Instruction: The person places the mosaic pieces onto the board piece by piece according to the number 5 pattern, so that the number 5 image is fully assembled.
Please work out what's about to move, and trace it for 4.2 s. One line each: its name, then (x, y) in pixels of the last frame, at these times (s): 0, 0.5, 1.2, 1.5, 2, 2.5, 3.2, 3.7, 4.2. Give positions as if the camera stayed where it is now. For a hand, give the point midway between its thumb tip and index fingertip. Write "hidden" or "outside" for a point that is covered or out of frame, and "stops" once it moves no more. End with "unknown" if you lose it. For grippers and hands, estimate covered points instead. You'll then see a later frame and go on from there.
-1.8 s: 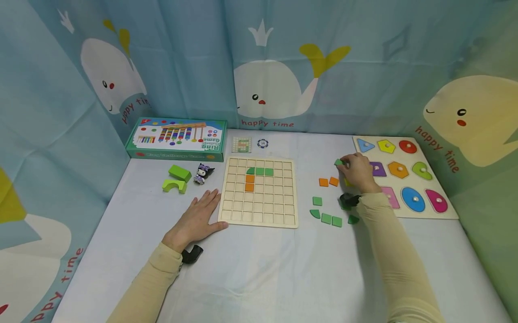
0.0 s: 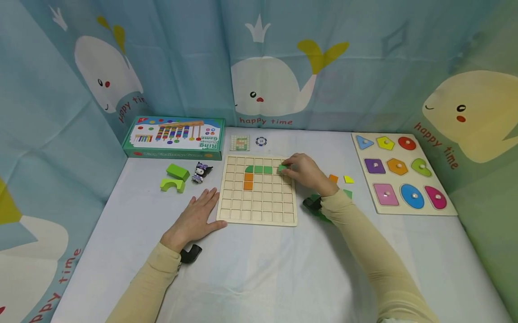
orange square tile: (322, 180) (322, 180) (322, 180) (322, 179) (322, 179) (322, 178) (318, 176) (305, 174) (291, 175)
right hand: (292, 169) (287, 170) (286, 171) (289, 169) (310, 167) (331, 177) (328, 179) (314, 175) (300, 177)

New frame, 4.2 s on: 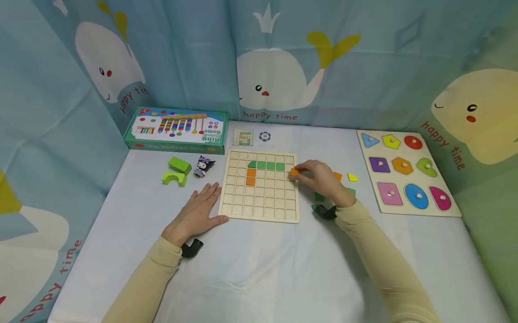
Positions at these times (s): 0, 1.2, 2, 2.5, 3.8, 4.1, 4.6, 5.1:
orange square tile: (295, 172) (262, 180) stops
orange square tile: (338, 176) (338, 176) (338, 176) (338, 176) (336, 176) (336, 176) (331, 171) (311, 170)
right hand: (304, 174) (271, 182) (269, 183) (283, 181) (348, 177) (347, 178) (342, 173) (322, 172)

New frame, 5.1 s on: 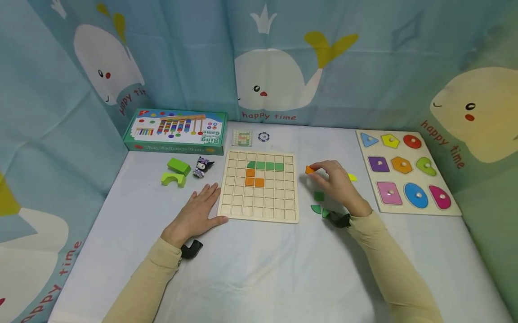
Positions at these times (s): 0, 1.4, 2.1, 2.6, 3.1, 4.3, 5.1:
orange square tile: (310, 170) (272, 183) stops
right hand: (321, 172) (281, 183) (278, 185) (279, 185) (303, 177) (361, 178) (357, 173)

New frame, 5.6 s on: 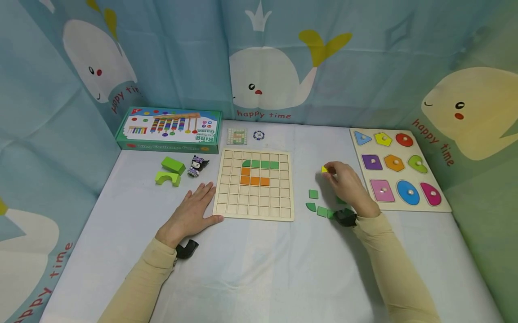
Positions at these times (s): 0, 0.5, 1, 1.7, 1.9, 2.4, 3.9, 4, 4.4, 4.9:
yellow quarter-circle tile: (325, 170) (297, 176) (279, 181) (275, 181) stops
right hand: (334, 171) (306, 178) (289, 183) (283, 184) (283, 183) (286, 183) (357, 191) (357, 192) (355, 192) (351, 184)

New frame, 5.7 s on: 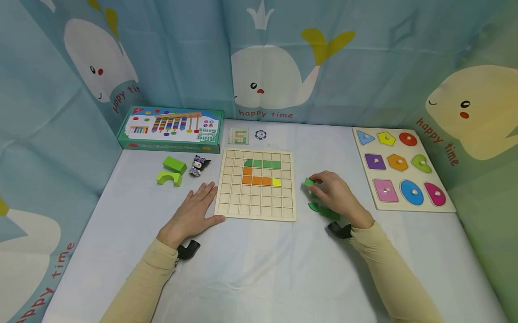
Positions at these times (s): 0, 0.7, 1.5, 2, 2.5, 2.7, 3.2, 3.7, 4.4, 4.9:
green square tile: (309, 182) (288, 187) (277, 191) stops
green square tile: (344, 199) (344, 199) (344, 199) (344, 199) (344, 199) (344, 199) (344, 199) (343, 199) (328, 189) (294, 196)
right hand: (319, 184) (298, 189) (287, 193) (286, 194) (308, 194) (325, 194) (354, 196) (355, 203) (340, 193) (305, 199)

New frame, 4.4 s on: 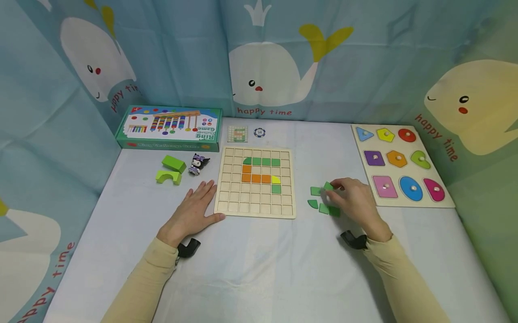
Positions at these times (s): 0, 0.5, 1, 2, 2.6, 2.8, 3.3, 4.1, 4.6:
green square tile: (328, 187) (294, 194) (278, 197) stops
green quarter-circle tile: (351, 209) (351, 209) (351, 209) (351, 209) (351, 209) (351, 209) (351, 210) (315, 203) (283, 206)
right hand: (339, 190) (305, 196) (288, 200) (294, 201) (337, 205) (350, 208) (359, 212) (322, 205) (290, 210)

